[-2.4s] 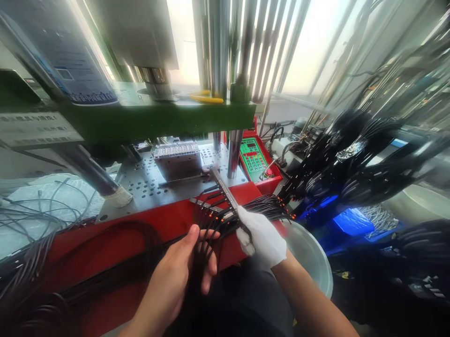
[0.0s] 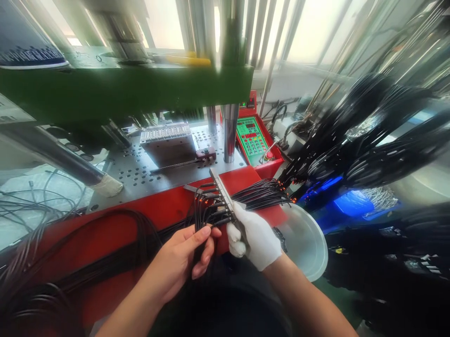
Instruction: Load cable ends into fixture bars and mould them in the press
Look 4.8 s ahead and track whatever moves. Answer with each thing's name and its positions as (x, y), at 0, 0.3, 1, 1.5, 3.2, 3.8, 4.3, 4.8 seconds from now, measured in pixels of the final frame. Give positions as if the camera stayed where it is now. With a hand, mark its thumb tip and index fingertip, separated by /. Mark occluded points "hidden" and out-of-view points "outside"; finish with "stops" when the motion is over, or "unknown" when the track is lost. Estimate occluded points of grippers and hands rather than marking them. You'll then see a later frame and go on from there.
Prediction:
metal fixture bar: (226, 201) (227, 205) (228, 204) (228, 208) (244, 170) (217, 191) (199, 206) (158, 183)
bunch of black cables with moulded ends: (202, 218) (200, 219) (200, 220) (201, 220) (245, 249) (134, 232) (15, 213) (15, 213)
left hand: (209, 228)/(218, 236) (208, 228)/(217, 236) (209, 230)/(217, 241) (209, 230)/(218, 242) (198, 298)/(187, 326) unknown
right hand: (236, 203)/(234, 234) (234, 204)/(234, 241) (237, 208)/(236, 245) (237, 208)/(237, 251) (237, 192)/(254, 206) unknown

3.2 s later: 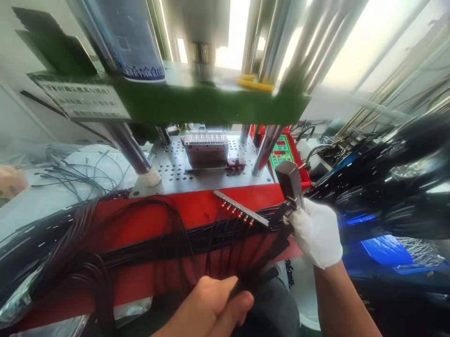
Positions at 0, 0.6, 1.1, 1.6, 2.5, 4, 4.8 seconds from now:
metal fixture bar: (290, 190) (257, 204) (234, 214) (195, 183) (178, 186) (180, 195) (186, 196)
bunch of black cables with moulded ends: (257, 267) (157, 220) (72, 180) stops
blue spray can: (130, 37) (130, 37) (130, 37) (130, 37) (235, 196) (231, 218) outside

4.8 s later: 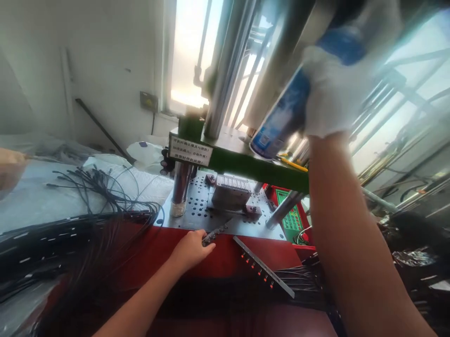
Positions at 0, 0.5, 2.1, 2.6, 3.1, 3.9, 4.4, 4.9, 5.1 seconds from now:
metal fixture bar: (264, 267) (264, 267) hidden (232, 187) (242, 184) (238, 182) stops
bunch of black cables with orange tips: (246, 295) (246, 295) hidden (241, 215) (248, 213) (256, 217) (253, 222) (250, 222) (249, 223)
blue spray can: (299, 98) (255, 102) stops
left hand: (213, 245)/(207, 245) (208, 240)/(205, 234) unknown
right hand: (301, 65)/(356, 2) (289, 112)/(296, 99) unknown

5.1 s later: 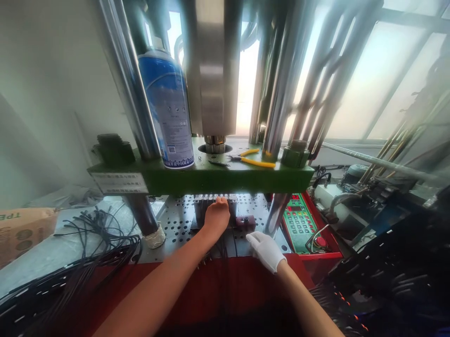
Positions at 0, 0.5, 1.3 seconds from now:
left hand: (222, 208)/(222, 204) (221, 209)/(218, 204) (215, 208)/(212, 204)

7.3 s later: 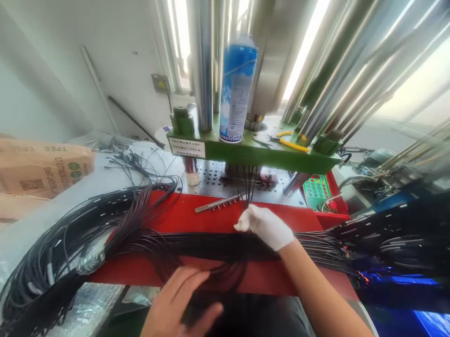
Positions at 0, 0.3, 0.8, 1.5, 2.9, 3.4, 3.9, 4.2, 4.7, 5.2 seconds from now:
metal fixture bar: (218, 203) (218, 203) (214, 206) (250, 215) (256, 213) stops
bunch of black cables with orange tips: (246, 225) (237, 212) (170, 178) (185, 172) stops
bunch of black cables with orange tips: hidden hidden hidden hidden (214, 228) (248, 221) (247, 216) (260, 237) (332, 274) (312, 254)
left hand: (222, 307)/(212, 263) (213, 244)/(218, 241) (159, 179)/(153, 180) (174, 206)/(175, 197) (177, 221)/(172, 235) (176, 242)/(177, 239) (184, 231)/(178, 233) (245, 240)/(235, 243) unknown
right hand: (256, 201)/(249, 220) (309, 162)/(290, 181) (227, 212)/(225, 197) (259, 224)/(259, 214) (264, 241)/(262, 241) unknown

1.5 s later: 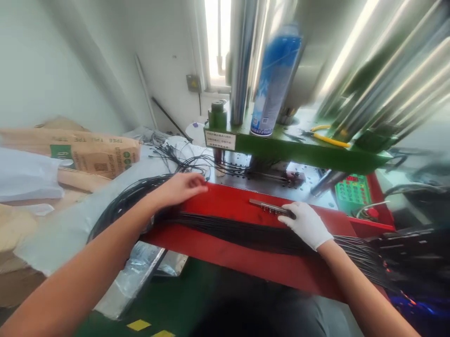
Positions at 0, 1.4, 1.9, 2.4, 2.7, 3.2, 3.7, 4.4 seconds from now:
bunch of black cables with orange tips: hidden (239, 213) (271, 212) (271, 208) (284, 228) (363, 277) (342, 252) (317, 251)
left hand: (206, 189)/(205, 182) (207, 202)/(202, 213) (205, 220)/(205, 218) (212, 212)/(207, 213) (269, 227)/(259, 229) unknown
right hand: (281, 217)/(282, 208) (288, 233)/(284, 233) unknown

